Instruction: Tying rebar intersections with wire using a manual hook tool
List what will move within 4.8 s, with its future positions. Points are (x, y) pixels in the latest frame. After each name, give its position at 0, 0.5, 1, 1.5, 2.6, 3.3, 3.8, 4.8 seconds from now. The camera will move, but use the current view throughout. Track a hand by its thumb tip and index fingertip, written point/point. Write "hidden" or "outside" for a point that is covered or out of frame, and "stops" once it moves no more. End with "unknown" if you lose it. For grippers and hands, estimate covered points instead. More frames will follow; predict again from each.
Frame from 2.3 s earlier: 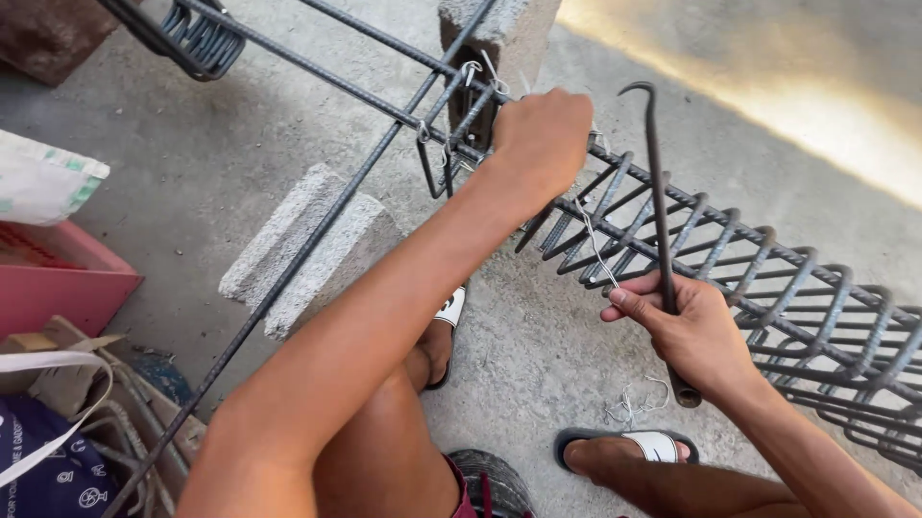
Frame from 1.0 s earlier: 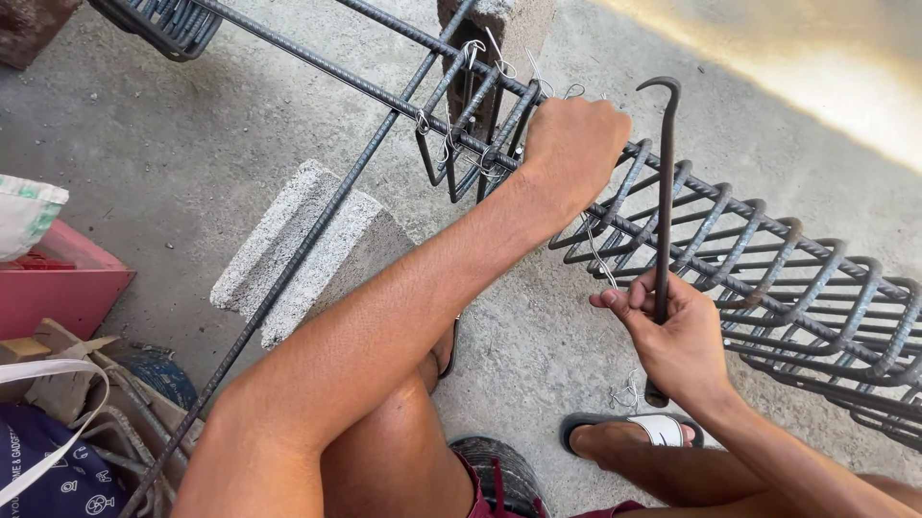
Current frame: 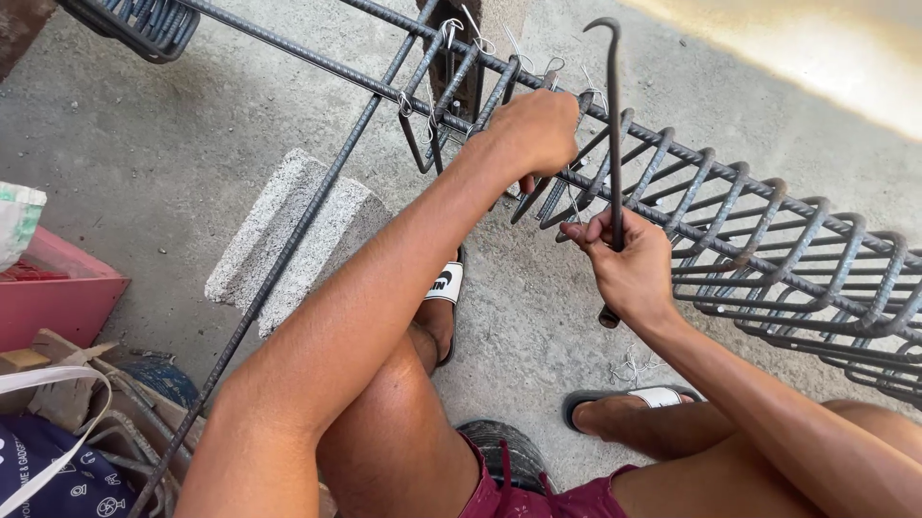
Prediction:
metal rebar hook tool: (615, 173) (606, 173) (583, 170) (585, 163) (572, 174) (566, 180) (568, 169) (602, 103)
piece of silver tie wire: (573, 204) (579, 207) (570, 198) (570, 185) (562, 188) (553, 191) (553, 190) (554, 174)
left hand: (547, 147)/(539, 162) (540, 153)/(551, 157) (550, 139)/(549, 148) (549, 123)/(555, 125) (551, 137)/(548, 130) (547, 126)/(554, 121) (541, 137)/(545, 130) (532, 183)/(541, 149)
right hand: (581, 238)/(592, 246) (589, 240)/(590, 249) (580, 239)/(579, 241) (573, 226)/(568, 222) (577, 239)/(570, 242) (568, 243)/(567, 245) (565, 234)/(567, 238) (556, 176)/(576, 158)

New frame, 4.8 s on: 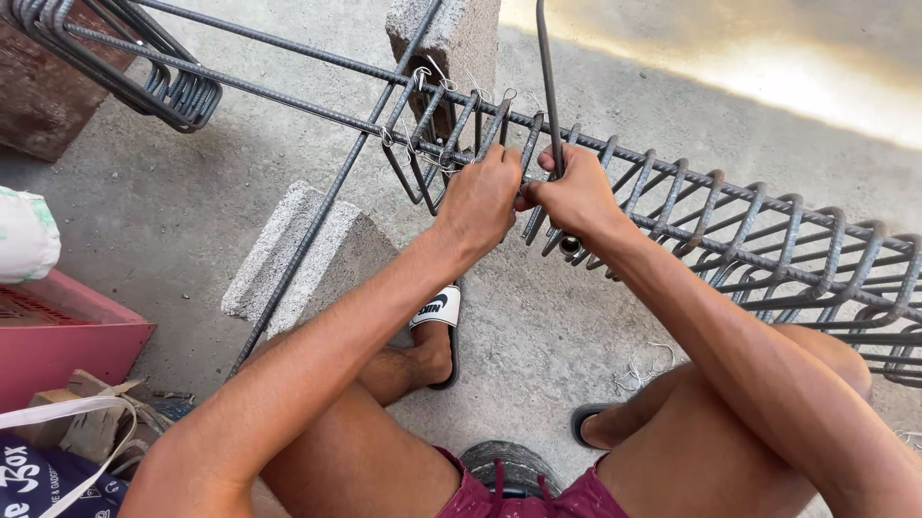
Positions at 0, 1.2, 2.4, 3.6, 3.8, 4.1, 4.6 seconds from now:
metal rebar hook tool: (553, 122) (539, 116) (509, 310) (480, 257) (478, 255) (505, 271) (514, 295)
left hand: (505, 202)/(507, 170) (528, 188)/(505, 183) (541, 181)/(490, 166) (556, 180)/(492, 174) (557, 183)/(492, 178) (541, 186)/(488, 182) (533, 183)/(503, 160)
right hand: (522, 193)/(537, 175) (527, 184)/(538, 175) (505, 367)/(491, 352) (456, 277)/(453, 270) (456, 276)/(452, 269) (497, 304)/(488, 303) (504, 353)/(510, 334)

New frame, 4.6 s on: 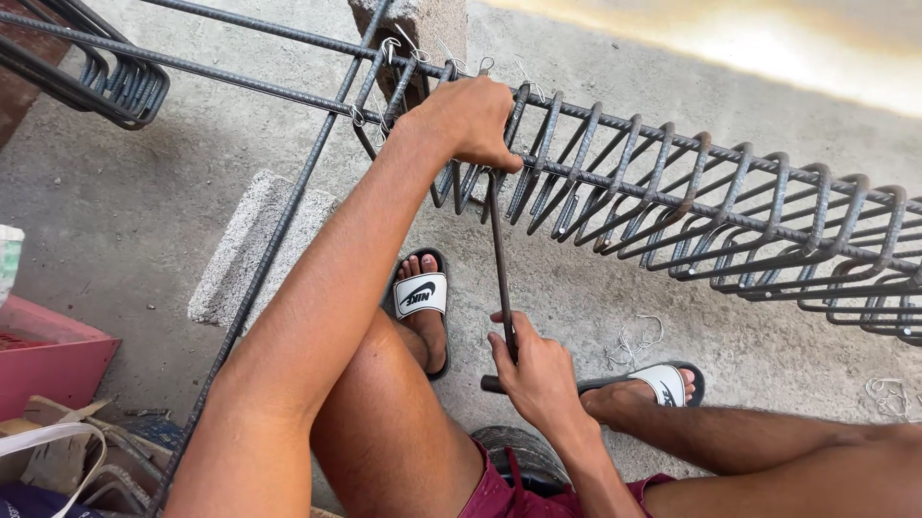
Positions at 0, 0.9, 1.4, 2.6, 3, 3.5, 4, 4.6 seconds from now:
metal rebar hook tool: (503, 281) (512, 291) (517, 297) (563, 288) (560, 285) (562, 286) (587, 384) (562, 324)
piece of silver tie wire: (493, 171) (497, 171) (498, 169) (506, 160) (506, 163) (511, 161) (510, 168) (509, 175)
left hand: (513, 167)/(482, 145) (516, 160)/(484, 147) (519, 156)/(484, 149) (525, 147)/(484, 155) (524, 139)/(490, 141) (526, 137)/(488, 146) (520, 141)/(485, 152) (521, 166)/(481, 177)
right hand: (497, 339)/(501, 320) (462, 418)/(539, 308) (495, 410)/(538, 320) (567, 364)/(592, 308) (588, 349)/(587, 306) (589, 349)/(589, 312) (601, 402)/(596, 392) (598, 372)/(585, 348)

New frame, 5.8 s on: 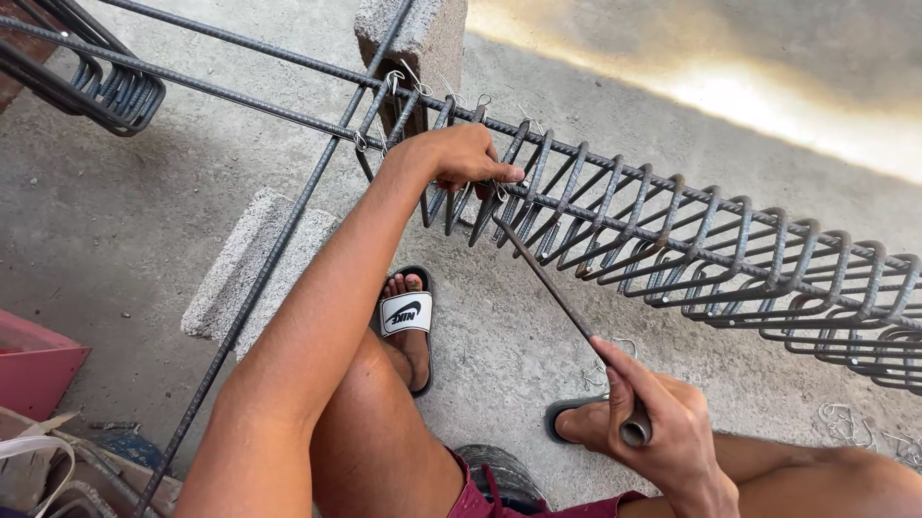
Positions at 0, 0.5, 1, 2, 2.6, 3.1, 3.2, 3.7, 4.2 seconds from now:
metal rebar hook tool: (568, 309) (571, 298) (559, 295) (553, 297) (589, 319) (586, 182) (587, 175) (576, 149) (542, 140)
piece of silver tie wire: (501, 193) (503, 189) (504, 185) (505, 187) (507, 179) (507, 165) (508, 163) (506, 165) (506, 175)
left hand: (524, 176)/(471, 174) (513, 174)/(479, 181) (500, 163)/(510, 173) (501, 168)/(488, 185) (510, 160)/(491, 170) (524, 194)/(492, 152) (524, 187)/(495, 145) (519, 178)/(499, 160) (501, 190)/(495, 162)
right hand: (615, 378)/(601, 343) (615, 370)/(609, 334) (597, 372)/(588, 329) (586, 368)/(582, 334) (622, 397)/(624, 365) (618, 239)/(611, 208) (617, 228)/(610, 199) (596, 189)/(593, 166) (551, 179)/(553, 157)

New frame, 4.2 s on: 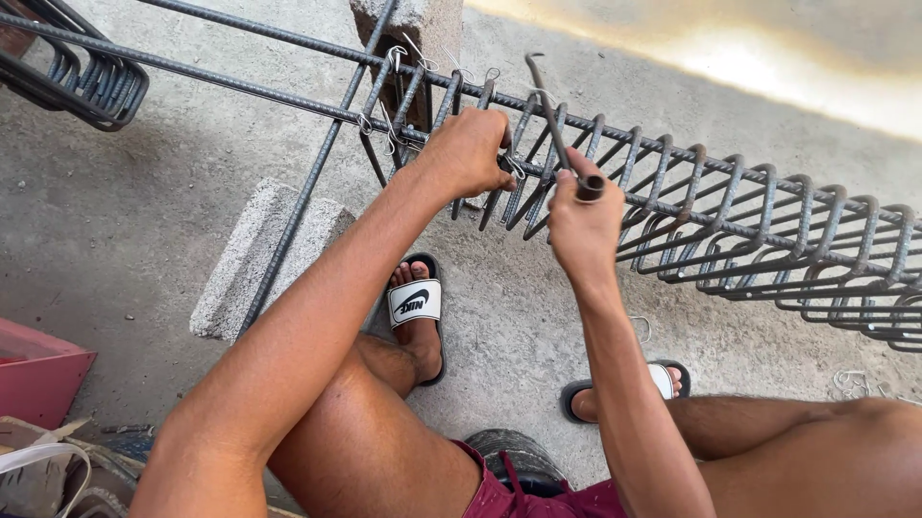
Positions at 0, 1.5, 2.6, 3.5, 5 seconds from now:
metal rebar hook tool: (555, 132) (548, 146) (565, 152) (589, 153) (631, 178)
left hand: (509, 184)/(502, 154) (515, 190)/(503, 161) (461, 130)/(459, 128) (502, 192)/(486, 167) (481, 102)/(485, 75)
right hand: (566, 175)/(566, 150) (550, 195)/(555, 164) (545, 217)/(577, 178) (579, 225)/(598, 186) (614, 243)/(644, 207)

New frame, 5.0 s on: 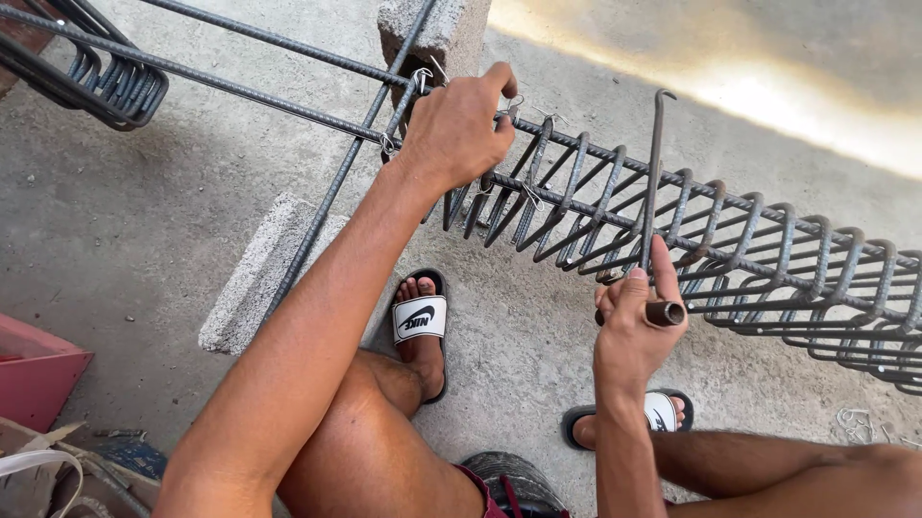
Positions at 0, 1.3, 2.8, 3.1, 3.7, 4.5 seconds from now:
metal rebar hook tool: (650, 206) (799, 222) (588, 135) (588, 132) (582, 130) (571, 133)
left hand: (501, 121)/(506, 95) (537, 178)/(522, 170) (528, 172)/(524, 178) (528, 170)/(523, 176) (527, 163)/(519, 169) (522, 156)/(517, 147)
right hand: (630, 270)/(660, 236) (774, 302)/(807, 254) (529, 200)/(536, 197) stops

